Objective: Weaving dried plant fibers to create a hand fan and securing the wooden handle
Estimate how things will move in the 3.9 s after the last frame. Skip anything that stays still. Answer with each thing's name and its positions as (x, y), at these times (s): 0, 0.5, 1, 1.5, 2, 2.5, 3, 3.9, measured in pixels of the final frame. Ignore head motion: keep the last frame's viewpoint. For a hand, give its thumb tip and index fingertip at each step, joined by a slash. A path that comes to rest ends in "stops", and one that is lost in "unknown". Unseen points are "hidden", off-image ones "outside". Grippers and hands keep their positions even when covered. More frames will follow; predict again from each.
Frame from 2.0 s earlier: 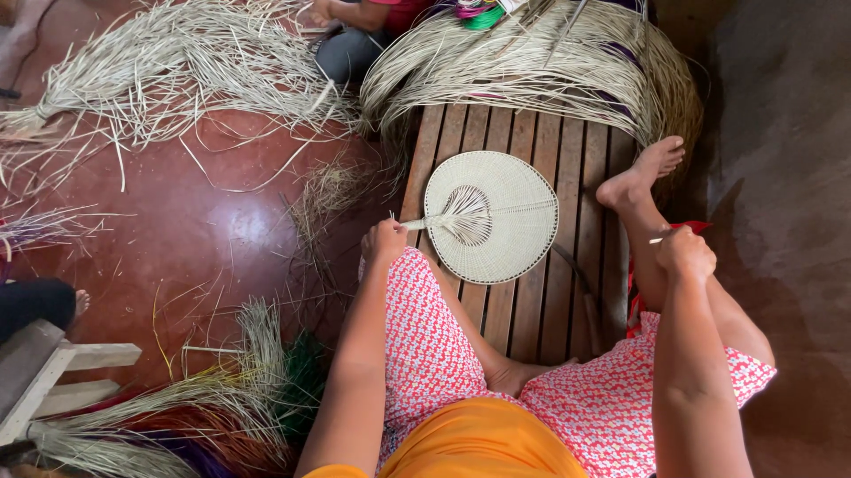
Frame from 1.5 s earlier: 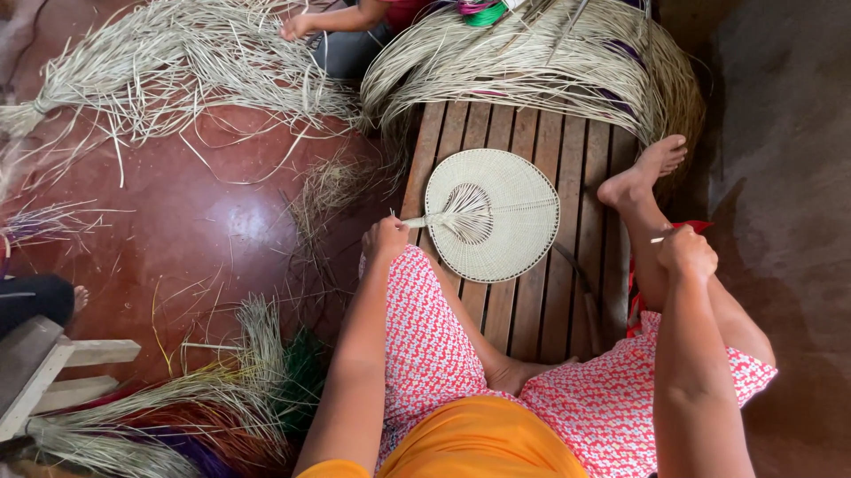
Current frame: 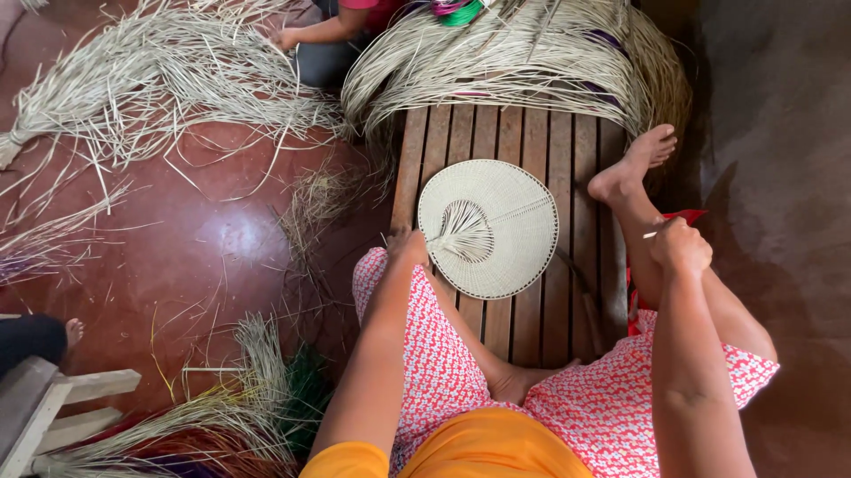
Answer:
round woven hand fan: (484, 228) (476, 219) (495, 258) (487, 314) (491, 296) (474, 276) (123, 267) (429, 234)
left hand: (425, 262)/(418, 238) (427, 221)/(410, 221) (392, 208)/(395, 226) (435, 213)/(421, 245) (448, 217)/(432, 240) (398, 247)/(388, 249) (184, 314)/(206, 305) (466, 283)/(485, 287)

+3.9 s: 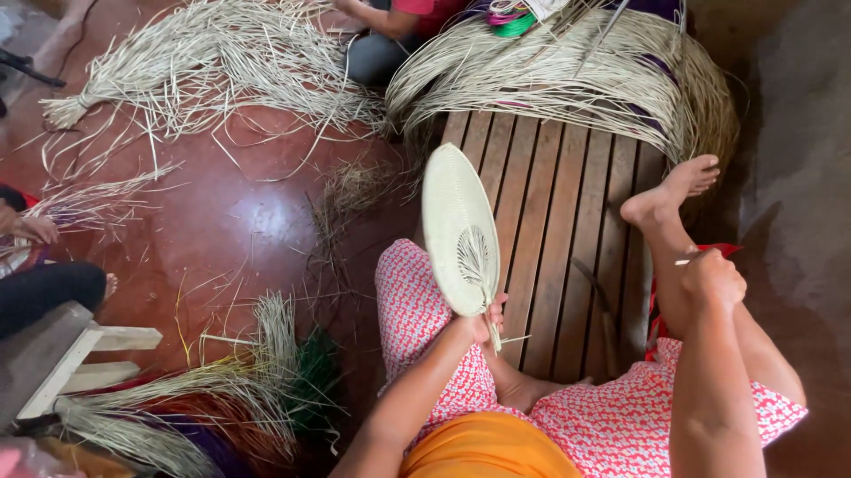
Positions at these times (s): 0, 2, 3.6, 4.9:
round woven hand fan: (461, 232) (351, 268) (475, 294) (486, 244)
left hand: (492, 286)/(510, 292) (435, 233)/(453, 232) (455, 198)/(439, 220) (435, 204)/(421, 211)
right hand: (690, 249)/(709, 263) (683, 249)/(702, 256) (684, 235)/(699, 252) (702, 226)/(701, 235)

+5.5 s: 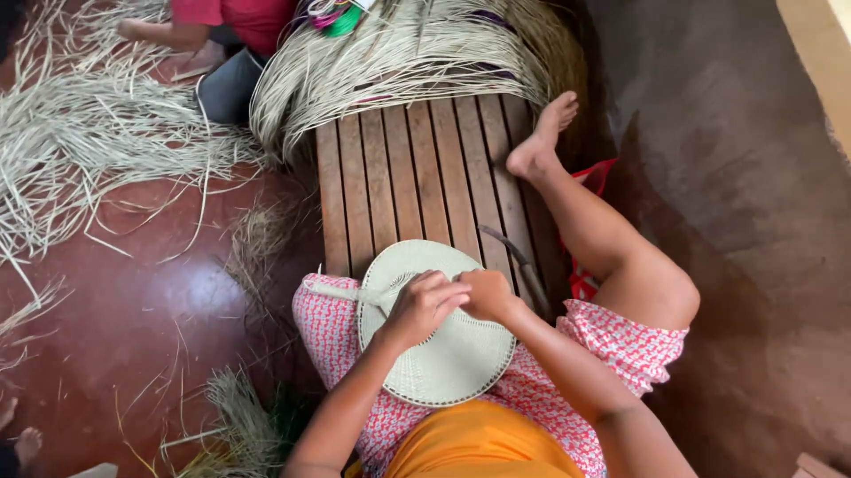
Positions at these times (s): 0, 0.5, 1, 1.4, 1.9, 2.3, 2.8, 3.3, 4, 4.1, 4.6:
thin wooden stick: (503, 230) (414, 276) (566, 163) (576, 160) (559, 154) (661, 131) hidden hidden outside outside hidden
left hand: (467, 304)/(470, 287) (388, 271)/(390, 267) (283, 261)/(284, 255) (313, 269)/(320, 268) (311, 269)/(318, 269) (309, 267)/(316, 265) (315, 258)/(321, 256) (300, 261)/(305, 258) (295, 272)/(300, 269) stops
right hand: (457, 294)/(464, 295) (440, 279)/(439, 275) (576, 188)/(586, 188) (583, 182)/(588, 184) (571, 174)/(569, 177) (663, 160)/(658, 172) (571, 51)/(594, 78) (588, 49)/(586, 64) (527, 132)/(556, 74) (521, 132)/(560, 75) (514, 133)/(559, 79)

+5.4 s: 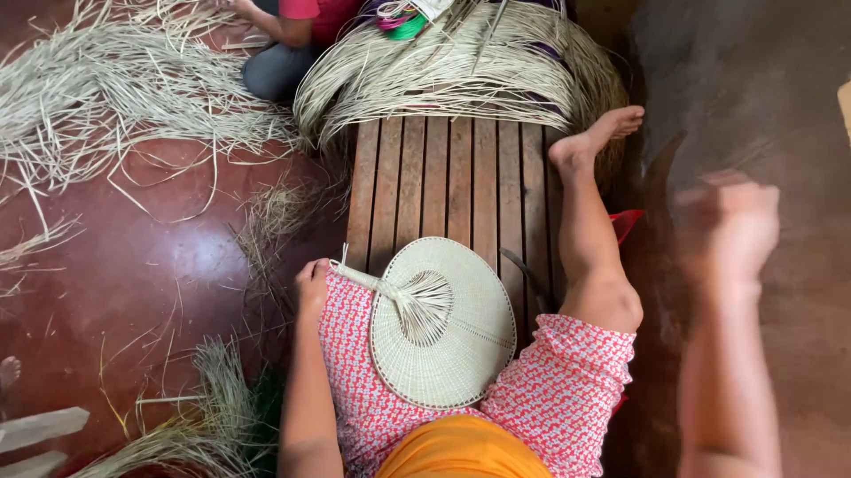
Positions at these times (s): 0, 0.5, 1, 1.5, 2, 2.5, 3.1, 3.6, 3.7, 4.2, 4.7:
round woven hand fan: (440, 320) (440, 320) (440, 320) (440, 320) (440, 320) (451, 317) (482, 286) (478, 333) (469, 326) (472, 338) (470, 335)
curved knife with wooden handle: (531, 281) (534, 280) (569, 260) (668, 279) (667, 279) (659, 273) (660, 270) (654, 266) (640, 259) (595, 256) (672, 266)
left hand: (324, 256)/(328, 256) (325, 256)/(328, 255) (325, 255)/(328, 253) (344, 250)/(339, 263) (328, 274)/(326, 267) (376, 258)/(364, 264) (450, 200)/(452, 179) (499, 232)/(500, 222) (498, 226)/(495, 220) (520, 257)/(517, 246) (523, 240)/(503, 213)
right hand: (524, 205)/(546, 177) (543, 297)/(550, 281) (567, 254)/(571, 248) (684, 255)/(679, 255) (687, 246)/(685, 242) (684, 247)/(672, 234) (675, 244)/(675, 239) (641, 218)/(635, 210) (602, 219)/(610, 198) (540, 230)/(543, 228) (669, 229)/(656, 232)

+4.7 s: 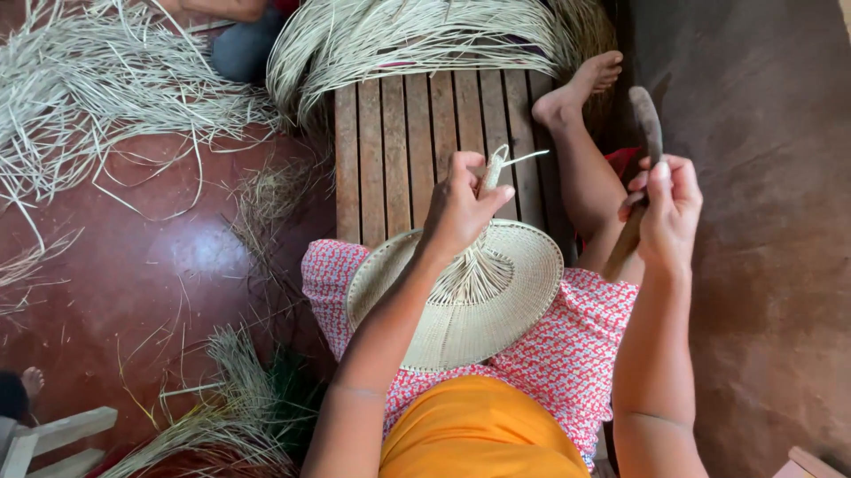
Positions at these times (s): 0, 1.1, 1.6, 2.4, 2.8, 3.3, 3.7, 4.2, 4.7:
round woven hand fan: (459, 292) (457, 293) (457, 293) (456, 291) (456, 290) (446, 290) (413, 282) (404, 259) (429, 247)
curved knife with wooden handle: (646, 186) (536, 203) (535, 204) (525, 203) (542, 221) (512, 206) (669, 232) (616, 348) (683, 323)
left hand: (505, 190)/(483, 165) (494, 184)/(492, 181) (491, 184)/(489, 183) (485, 180)/(485, 181) (485, 178)/(483, 179) (485, 197)/(481, 195) (395, 173)/(371, 158) (317, 151)/(301, 143) (365, 135)/(345, 125)
right hand: (657, 161)/(645, 167) (541, 207)/(531, 203) (538, 211)/(528, 207) (526, 210)/(520, 203) (539, 205)/(534, 199) (488, 193)/(492, 200) (650, 217)/(650, 223) (614, 329)/(615, 335) (669, 292)/(670, 296)

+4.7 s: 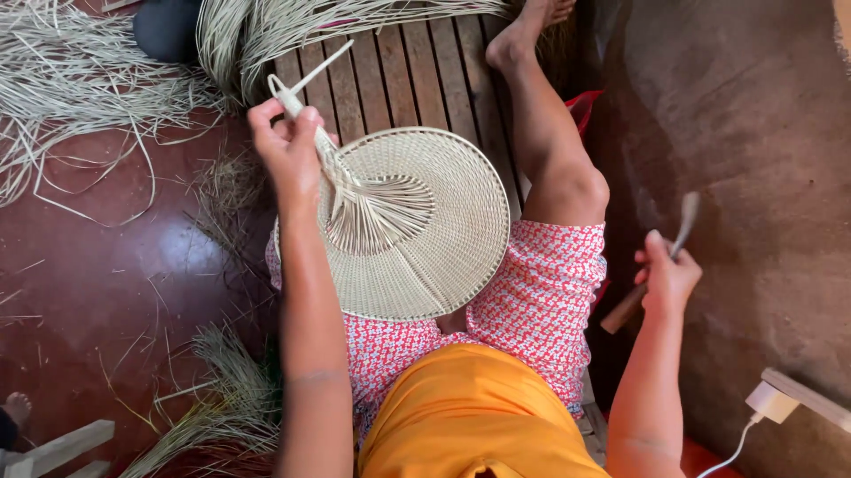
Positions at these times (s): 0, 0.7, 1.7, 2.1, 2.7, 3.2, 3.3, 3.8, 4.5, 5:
round woven hand fan: (396, 223) (397, 227) (400, 212) (411, 212) (427, 216) (377, 195) (363, 201) (368, 252) (384, 265) (413, 275)
curved knife with wooden handle: (661, 266) (530, 206) (553, 158) (556, 204) (577, 238) (592, 238) (604, 236) (607, 228) (639, 210) (611, 199)
left hand: (309, 109)/(285, 101) (278, 119)/(259, 115) (272, 129)/(252, 130) (279, 120)/(262, 120) (286, 95)/(280, 87) (257, 88)/(237, 78) (255, 90)/(240, 74) (340, 123)/(314, 108) (426, 143)/(407, 118) (505, 156)/(473, 146)
right hand: (645, 237)/(647, 240) (514, 190)/(518, 202) (543, 155)/(556, 161) (522, 213)/(526, 208) (535, 259)/(537, 266) (567, 214)/(577, 243) (578, 209)/(589, 235) (589, 201)/(593, 230) (637, 189)/(623, 204) (632, 174)/(609, 179)

